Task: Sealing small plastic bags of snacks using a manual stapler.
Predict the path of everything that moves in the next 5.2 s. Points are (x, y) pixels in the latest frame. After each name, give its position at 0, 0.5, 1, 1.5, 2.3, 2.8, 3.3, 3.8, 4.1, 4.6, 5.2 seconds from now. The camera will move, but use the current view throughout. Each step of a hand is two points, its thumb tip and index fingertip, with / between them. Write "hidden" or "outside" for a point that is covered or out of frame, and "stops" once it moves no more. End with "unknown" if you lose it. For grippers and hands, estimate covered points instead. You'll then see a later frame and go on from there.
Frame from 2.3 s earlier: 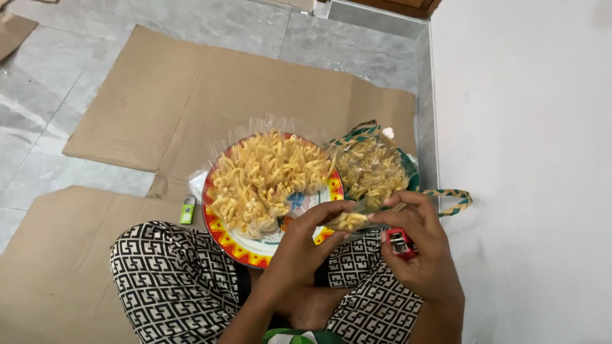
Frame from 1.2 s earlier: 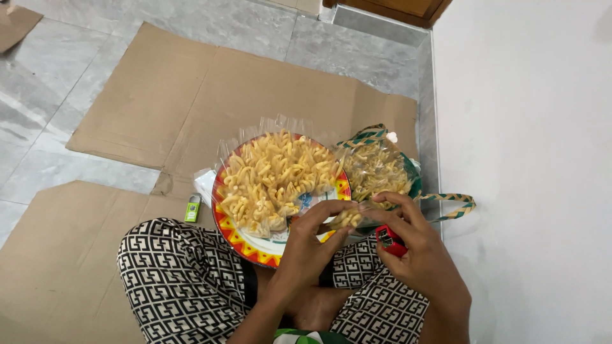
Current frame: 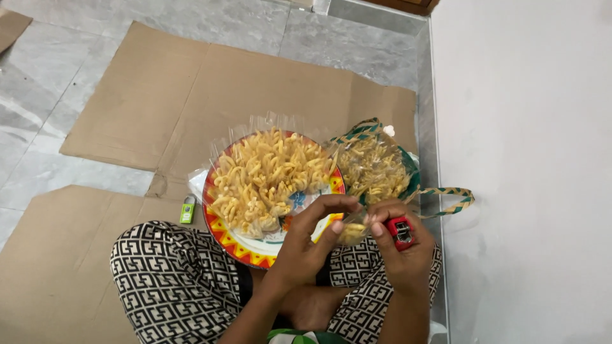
red stapler: (401, 232) (397, 235) (394, 235) (395, 231) (403, 229) (395, 228) (401, 233) (399, 231) (400, 233) (401, 238) (412, 242)
small clear bag of yellow snacks: (354, 228) (353, 229) (349, 238) (351, 241) (359, 236) (359, 233) (358, 238) (356, 233) (355, 237) (358, 246) (356, 243)
left hand: (343, 226)/(353, 203) (347, 232)/(347, 220) (337, 223)/(335, 218) (340, 226)/(344, 228) (352, 232)/(366, 217) (351, 236)/(365, 219) (351, 237)/(363, 219) (352, 239)/(359, 218) (351, 240)/(360, 217) (351, 248)/(368, 236) (355, 248)/(367, 230)
right hand: (372, 226)/(375, 223) (369, 226)/(374, 223) (368, 224)/(375, 222) (370, 218)/(376, 219) (378, 215)/(385, 214) (369, 221)/(374, 216) (378, 219)/(380, 223) (375, 219)/(375, 223) (376, 220)/(375, 224) (377, 224)/(378, 228) (432, 226)/(417, 226)

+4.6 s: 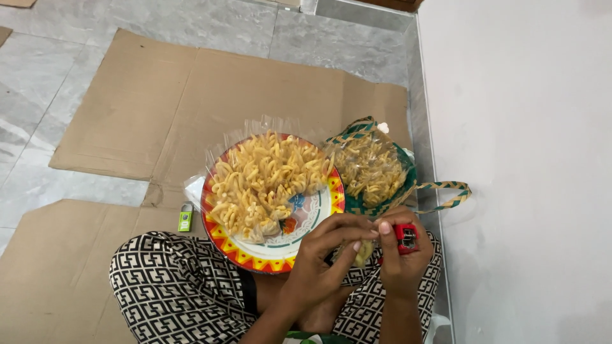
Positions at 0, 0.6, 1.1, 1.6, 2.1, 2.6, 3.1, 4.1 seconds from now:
red stapler: (405, 238) (417, 242) (443, 231) (427, 227) (428, 231) (428, 235) (440, 244) (453, 236)
small clear bag of yellow snacks: (363, 248) (362, 246) (372, 240) (376, 239) (378, 242) (379, 243) (390, 249) (380, 246)
left hand: (358, 251)/(374, 238) (361, 251)/(372, 233) (365, 257)/(378, 243) (366, 257)/(379, 242) (370, 260)/(380, 245) (374, 262)/(383, 248) (383, 271)/(394, 254) (378, 262)/(387, 251)
right hand: (382, 225)/(382, 230) (436, 225)/(421, 225) (471, 219)/(450, 216) (456, 218)/(432, 211) (458, 211)/(432, 219) (460, 222)/(431, 225) (472, 223)/(444, 233) (503, 236)/(463, 225)

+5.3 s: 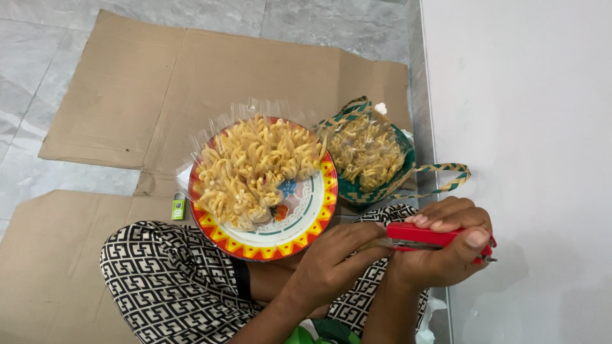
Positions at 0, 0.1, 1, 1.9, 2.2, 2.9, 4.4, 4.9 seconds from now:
red stapler: (437, 239) (436, 239) (428, 229) (424, 233) (424, 235) (425, 237) (434, 240) (429, 225)
left hand: (378, 263)/(384, 247) (377, 261)/(383, 246) (384, 258)/(372, 231) (373, 248)/(368, 238) (375, 251)/(372, 242) (374, 253)/(375, 244) (382, 258)/(386, 233) (380, 248)/(388, 231)
right hand: (484, 235)/(445, 229) (478, 233)/(446, 228) (472, 215)/(434, 217) (460, 230)/(431, 219) (459, 230)/(430, 224) (473, 232)/(429, 225) (472, 229)/(435, 229) (441, 224)/(427, 214)

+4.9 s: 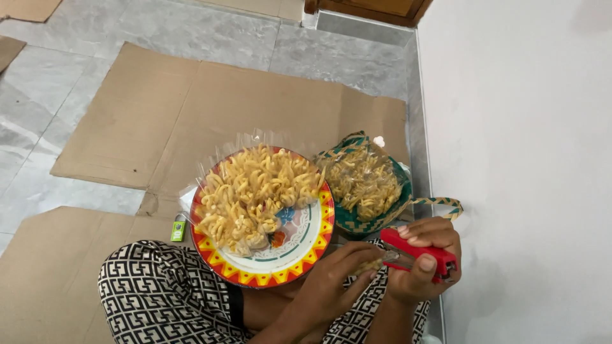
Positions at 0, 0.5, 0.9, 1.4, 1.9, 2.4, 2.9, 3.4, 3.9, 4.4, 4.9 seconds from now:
red stapler: (418, 256) (445, 257) (409, 245) (402, 255) (425, 236) (416, 197) (367, 180) (337, 178) (333, 176) (334, 179) (336, 222)
small clear bag of yellow snacks: (372, 265) (365, 255) (357, 257) (351, 255) (374, 226) (378, 194) (352, 177) hidden hidden hidden hidden
left hand: (371, 276)/(380, 259) (356, 263)/(363, 238) (346, 259)/(354, 236) (345, 268)/(350, 237) (196, 214)/(198, 200) (87, 247)/(70, 233) (98, 236)/(80, 220) (97, 227)/(81, 207) (107, 224)/(93, 208) (106, 223)/(92, 204) (103, 229)/(86, 210)
right hand: (429, 256)/(417, 244) (478, 242)/(456, 244) (378, 241)/(381, 231) (371, 252)/(375, 248) (400, 227)/(400, 227) (397, 190)/(400, 190) (356, 179)/(359, 176) (328, 177)/(332, 175) (324, 175)/(326, 173) (326, 179)/(328, 172) (328, 229)/(327, 212)

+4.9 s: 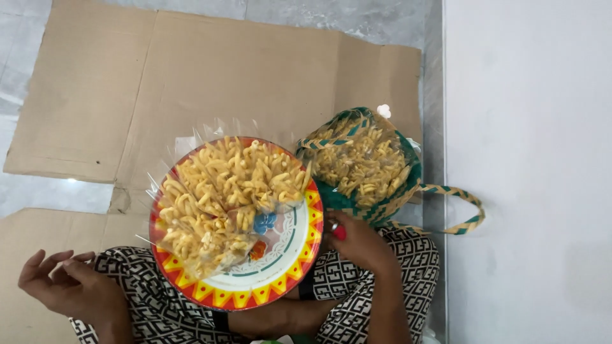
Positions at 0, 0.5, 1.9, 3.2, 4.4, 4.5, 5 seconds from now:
red stapler: (338, 230) (341, 223) (394, 236) (334, 262) outside (329, 325) (356, 320)
small clear bag of yellow snacks: hidden hidden hidden hidden outside (264, 335) (298, 332)
left hand: (70, 267)/(40, 254) (72, 265)/(44, 252) (76, 276)/(47, 265) (153, 304)/(144, 300) (251, 331)/(259, 321) (259, 321)/(265, 309) (290, 318)/(293, 306)
right hand: (329, 241)/(328, 217) (334, 227)/(347, 207) (407, 209)/(397, 204) (316, 247)/(311, 244) (280, 338)/(273, 330) (298, 317)/(297, 287) (320, 311)/(325, 307)

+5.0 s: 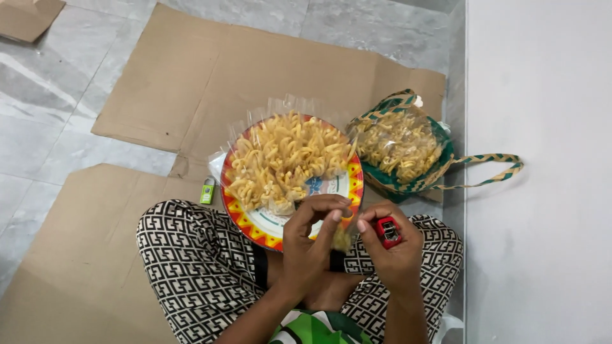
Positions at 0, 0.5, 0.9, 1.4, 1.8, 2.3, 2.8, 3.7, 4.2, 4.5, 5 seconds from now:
red stapler: (388, 232) (391, 223) (394, 222) (386, 231) (407, 225) (420, 215) (407, 218) (413, 223) (413, 223) (412, 228) (410, 213)
small clear bag of yellow snacks: (342, 235) (349, 236) (359, 239) (349, 231) (346, 231) (362, 228) (367, 234) (371, 238) (373, 238) (373, 238) (367, 232)
left hand: (340, 217)/(343, 209) (340, 212)/(338, 201) (355, 233)/(363, 225) (345, 228)/(355, 214) (345, 230)/(356, 218) (353, 244)/(365, 231) (365, 265)/(369, 235) (364, 264)/(373, 243) (363, 258)/(374, 242) (366, 260)/(376, 242) (357, 253)/(370, 234)
right hand: (358, 227)/(363, 222) (367, 215)/(371, 214) (369, 214)/(374, 212) (396, 210)/(381, 209) (444, 202)/(417, 209) (482, 219)/(435, 197) (465, 232)/(413, 201) (473, 229)/(420, 211) (470, 219)/(421, 211) (451, 208)/(419, 217) (459, 209)/(420, 197)

